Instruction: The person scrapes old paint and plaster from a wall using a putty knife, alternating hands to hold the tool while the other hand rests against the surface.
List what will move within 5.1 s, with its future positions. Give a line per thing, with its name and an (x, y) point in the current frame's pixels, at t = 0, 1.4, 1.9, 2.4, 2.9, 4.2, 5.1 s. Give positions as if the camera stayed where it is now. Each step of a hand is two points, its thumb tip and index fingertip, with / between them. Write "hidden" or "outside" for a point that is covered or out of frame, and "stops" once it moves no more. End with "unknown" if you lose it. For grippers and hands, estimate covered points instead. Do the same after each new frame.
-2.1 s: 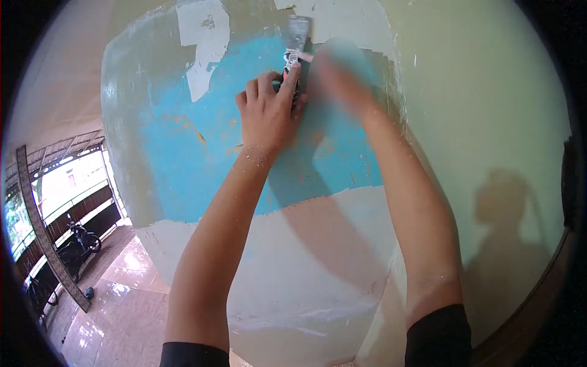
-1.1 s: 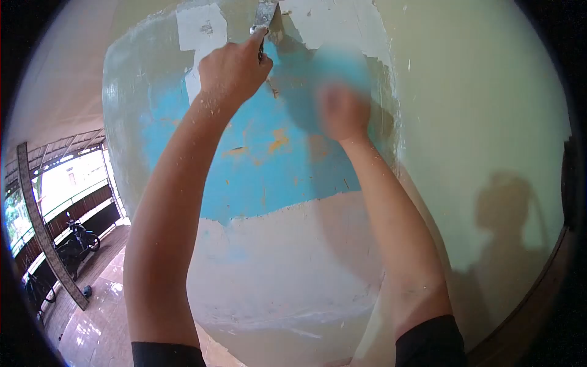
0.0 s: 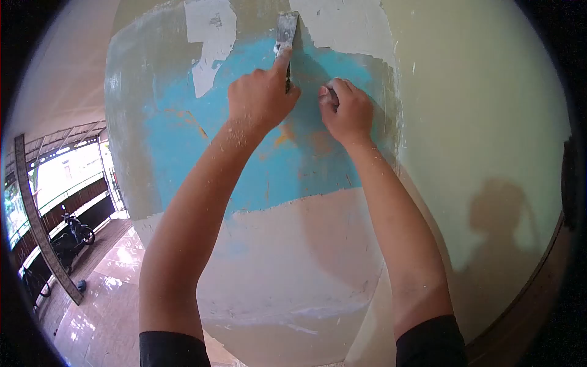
metal putty knife with black and red handle: (284, 48) (243, 84) (190, 164) (189, 146) (189, 143) (171, 90) (180, 58)
left hand: (288, 89)/(285, 53) (242, 133)/(243, 86) (198, 206)/(187, 170) (192, 191)/(187, 147) (196, 190)/(189, 146) (180, 126)/(175, 91) (181, 71)/(174, 57)
right hand: (322, 91)/(328, 92) (323, 96)/(330, 72) (323, 101)/(329, 77) (322, 101)/(328, 77) (324, 104)/(328, 82) (301, 116)/(309, 87) (301, 119)/(309, 90)

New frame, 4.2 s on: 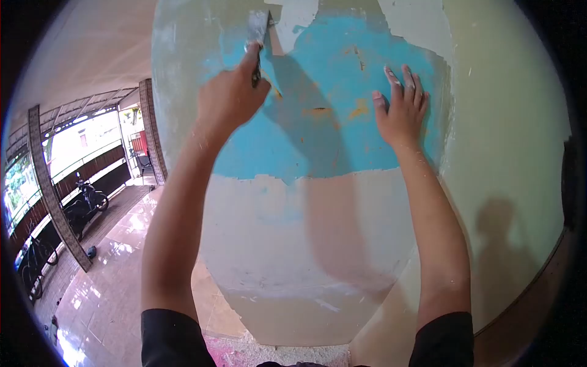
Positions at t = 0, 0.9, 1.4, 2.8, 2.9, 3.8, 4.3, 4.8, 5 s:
metal putty knife with black and red handle: (254, 44) (264, 14) (250, 7) (297, 215) (298, 216) (274, 222) (270, 223) (278, 216) (307, 220)
left hand: (261, 81)/(256, 46) (267, 27)/(255, 13) (250, 24)/(245, 2) (292, 250)/(294, 211) (287, 247)/(295, 213) (216, 135)/(215, 116) stops
right hand: (377, 94)/(388, 70) (377, 97)/(388, 72) (379, 98)/(389, 73) (296, 242)/(299, 223) (297, 243)/(299, 226) (266, 242)/(271, 234) (264, 244)/(269, 237) (273, 237)/(276, 229) (295, 239)/(297, 231)

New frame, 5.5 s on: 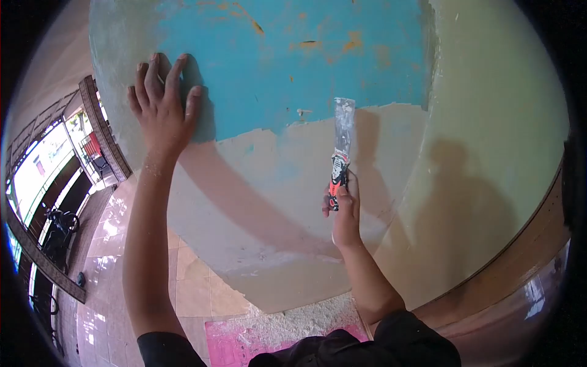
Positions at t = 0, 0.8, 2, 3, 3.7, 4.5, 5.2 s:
metal putty knife with black and red handle: (341, 156) (314, 148) (352, 151) (363, 149) (368, 155) (367, 156) (390, 158)
left hand: (193, 87)/(182, 57) (245, 79)/(228, 42) (250, 78)/(237, 41) (339, 63)/(345, 31) stops
right hand: (343, 183)/(333, 170) (314, 176)/(316, 168) (356, 175)/(354, 170) (366, 171)/(365, 166) (370, 174)/(370, 169) (374, 177)/(372, 169) (396, 177)/(388, 169)

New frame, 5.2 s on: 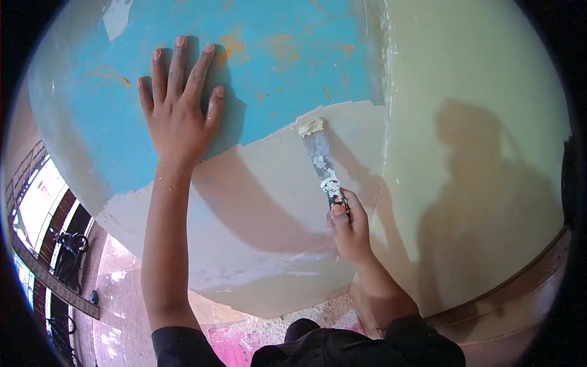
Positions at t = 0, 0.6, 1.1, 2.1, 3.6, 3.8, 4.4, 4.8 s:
metal putty knife with black and red handle: (328, 179) (343, 125) (340, 166) (371, 150) (350, 124) (350, 127) (351, 136) (347, 139)
right hand: (333, 205)/(330, 191) (351, 149)/(338, 141) (345, 186)/(339, 180) (382, 170)/(368, 166) (357, 156)/(365, 133) (357, 160)/(364, 136) (358, 168)/(367, 144) (354, 172)/(363, 146)

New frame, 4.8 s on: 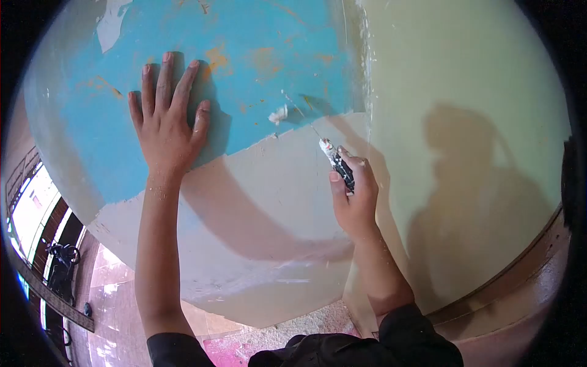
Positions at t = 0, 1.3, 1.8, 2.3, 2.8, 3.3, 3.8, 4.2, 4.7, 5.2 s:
metal putty knife with black and red handle: (324, 143) (295, 185) (284, 203) (282, 166) (259, 209) (247, 217) (232, 225) (221, 224) (208, 213) (222, 228)
right hand: (331, 174)/(339, 149) (301, 205)/(295, 202) (295, 221)/(286, 216) (289, 191)/(280, 187) (265, 228)/(262, 220) (254, 238)/(252, 230) (237, 242)/(236, 233) (225, 243)/(225, 236) (212, 238)/(213, 230) (226, 246)/(225, 241)

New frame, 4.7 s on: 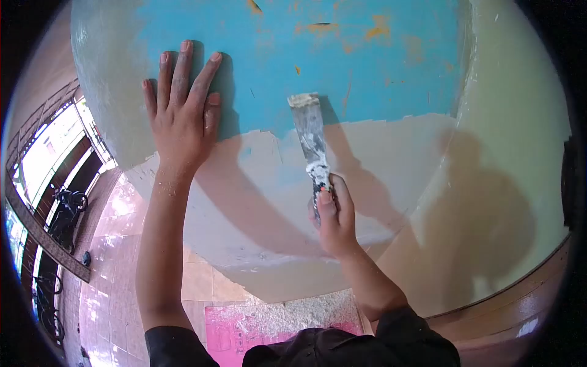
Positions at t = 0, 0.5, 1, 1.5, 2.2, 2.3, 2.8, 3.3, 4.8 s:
metal putty knife with black and red handle: (316, 165) (318, 186) (288, 178) (271, 192) (263, 189) (271, 205) (245, 239) (234, 206) (216, 204)
left hand: (210, 91)/(217, 55) (190, 102)/(202, 70) (167, 114)/(175, 86) (163, 116)/(169, 89) (157, 122)/(161, 96) (152, 127)/(157, 101) (246, 251)/(260, 240) (232, 212)/(251, 220) (212, 207)/(232, 218)
right hand: (321, 194)/(313, 186) (323, 206)/(315, 201) (292, 199)/(287, 194) (275, 215)/(272, 209) (266, 212)/(263, 211) (277, 226)/(273, 222) (263, 256)/(268, 252) (261, 43)/(254, 11) (268, 49)/(264, 16)

